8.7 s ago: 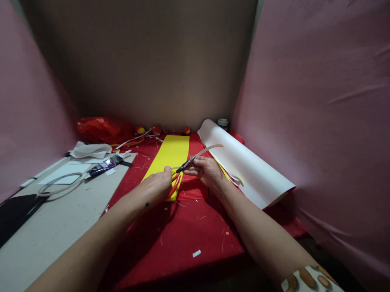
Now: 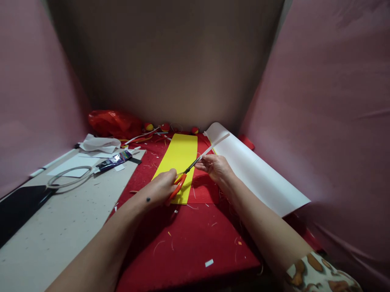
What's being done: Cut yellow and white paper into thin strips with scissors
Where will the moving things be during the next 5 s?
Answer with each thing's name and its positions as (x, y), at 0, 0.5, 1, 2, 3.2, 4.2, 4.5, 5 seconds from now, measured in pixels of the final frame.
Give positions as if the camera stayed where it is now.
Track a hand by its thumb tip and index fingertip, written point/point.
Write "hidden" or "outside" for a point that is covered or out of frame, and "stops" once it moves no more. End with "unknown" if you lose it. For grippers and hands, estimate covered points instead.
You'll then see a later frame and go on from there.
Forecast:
left hand: (180, 186)/(176, 185) (179, 185)/(174, 181) (178, 183)/(172, 184) (177, 178)/(174, 182) (178, 184)/(175, 182) (177, 180)/(173, 181) (176, 185)/(173, 181) (179, 183)/(174, 180)

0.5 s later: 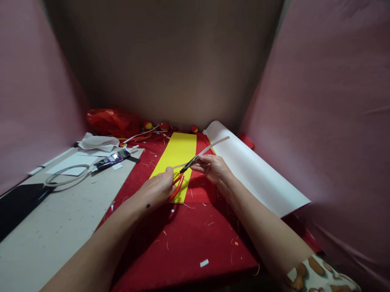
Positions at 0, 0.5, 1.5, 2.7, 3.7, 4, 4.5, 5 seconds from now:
long white paper strip: (193, 161) (192, 161) (191, 161) (190, 162) (187, 164) stops

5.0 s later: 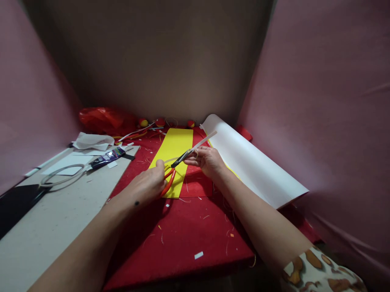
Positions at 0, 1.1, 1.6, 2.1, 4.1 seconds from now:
long white paper strip: (178, 158) (176, 160) (175, 160) (174, 160) (169, 157)

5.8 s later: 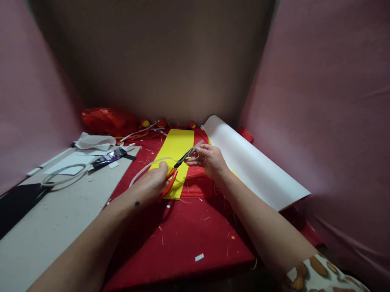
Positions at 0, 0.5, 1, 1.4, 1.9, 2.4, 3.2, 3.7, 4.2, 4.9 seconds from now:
red and yellow scissors: (175, 167) (175, 167) (176, 166) (176, 167) (176, 167) (176, 167) (176, 168) (155, 148) (160, 147) (152, 144)
long white paper strip: (162, 159) (157, 158) (153, 161) (152, 160) (154, 160) (154, 160) (153, 161) (166, 164) (172, 161) (174, 155)
right hand: (194, 150)/(195, 150) (192, 151)/(193, 153) (190, 155)/(191, 155) (191, 152)/(192, 152) (191, 152)/(191, 153) (190, 155)/(191, 155) (190, 157)/(190, 157) (194, 151)/(195, 153) (198, 150)/(195, 150) (206, 146)/(203, 147)

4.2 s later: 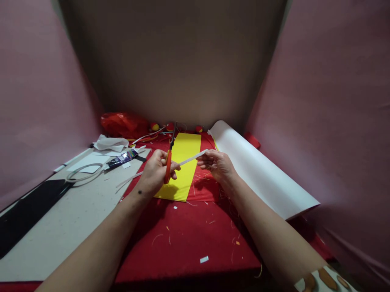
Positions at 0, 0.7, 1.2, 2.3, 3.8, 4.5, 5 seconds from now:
red and yellow scissors: (170, 150) (163, 148) (169, 151) (141, 146) (165, 155) (175, 158) (180, 166)
long white paper strip: (180, 164) (182, 158) (189, 157) (198, 153) (193, 161) (194, 161) (203, 152)
left hand: (182, 165)/(169, 160) (173, 162)/(162, 156) (171, 165)/(164, 160) (156, 158)/(139, 154) (176, 168)/(167, 168) (181, 173)/(169, 167) (177, 176)/(172, 174)
right hand: (206, 154)/(202, 154) (213, 151)/(211, 152) (231, 145)/(229, 144) (247, 142)/(243, 141) (191, 163)/(192, 164) (193, 162)/(196, 162) (198, 156)/(202, 158)

